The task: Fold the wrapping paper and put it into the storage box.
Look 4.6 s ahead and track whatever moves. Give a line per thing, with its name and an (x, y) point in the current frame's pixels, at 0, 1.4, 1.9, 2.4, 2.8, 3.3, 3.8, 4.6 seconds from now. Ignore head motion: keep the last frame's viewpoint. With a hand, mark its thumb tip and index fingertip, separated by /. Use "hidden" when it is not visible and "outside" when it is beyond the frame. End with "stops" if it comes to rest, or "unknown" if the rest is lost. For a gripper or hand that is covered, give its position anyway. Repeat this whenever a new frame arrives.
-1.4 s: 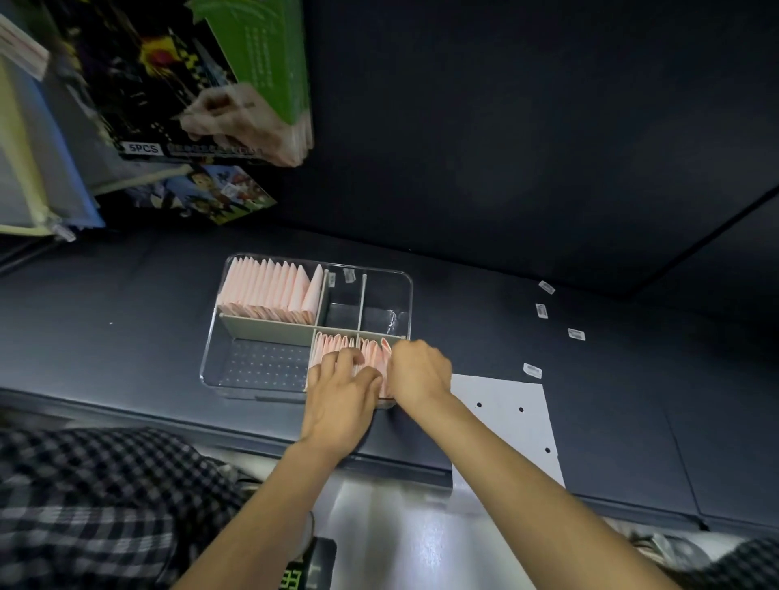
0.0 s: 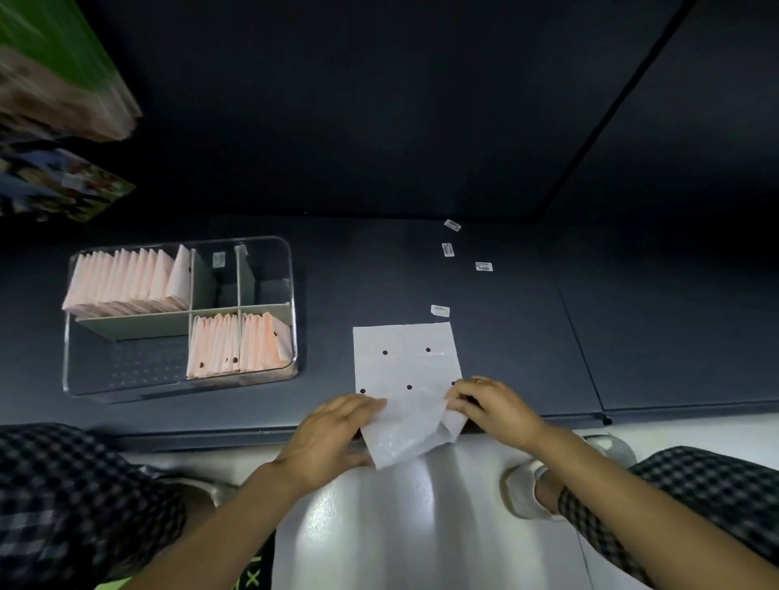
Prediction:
pale pink dotted wrapping paper: (408, 389) (398, 351) (396, 353) (393, 350) (389, 369) (392, 368) (386, 369) (392, 393)
left hand: (377, 454)/(386, 395) (401, 437)/(396, 377) (390, 428)/(394, 378) (390, 416)/(386, 367) (351, 380)/(344, 386) (406, 420)/(401, 367) (405, 425)/(407, 375) (354, 398)/(351, 393)
right hand: (449, 402)/(452, 405) (445, 326)/(448, 335) (458, 406)/(458, 378) (435, 386)/(433, 383) (422, 366)/(427, 365) (417, 349)/(426, 353) (413, 353)/(408, 346) (401, 385)/(407, 393)

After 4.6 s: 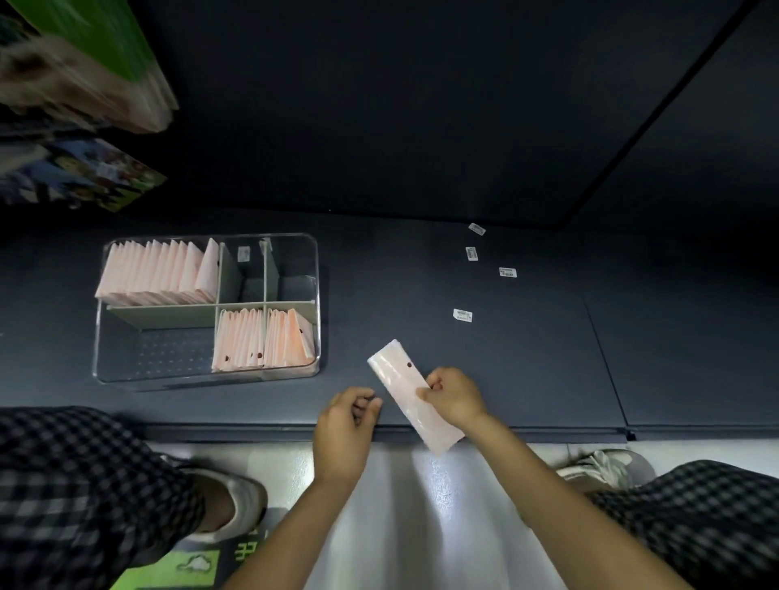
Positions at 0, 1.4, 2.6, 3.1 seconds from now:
pale pink dotted wrapping paper: (414, 397) (356, 378) hidden hidden
clear divided storage box: (208, 310) (208, 310) (209, 309) (260, 302)
left hand: (375, 399)/(372, 394) (305, 349)/(326, 350) (243, 341)/(208, 317) (305, 339)/(259, 303)
right hand: (421, 388)/(427, 397) (365, 376)/(362, 384) (298, 328)/(317, 334) (332, 331)/(368, 336)

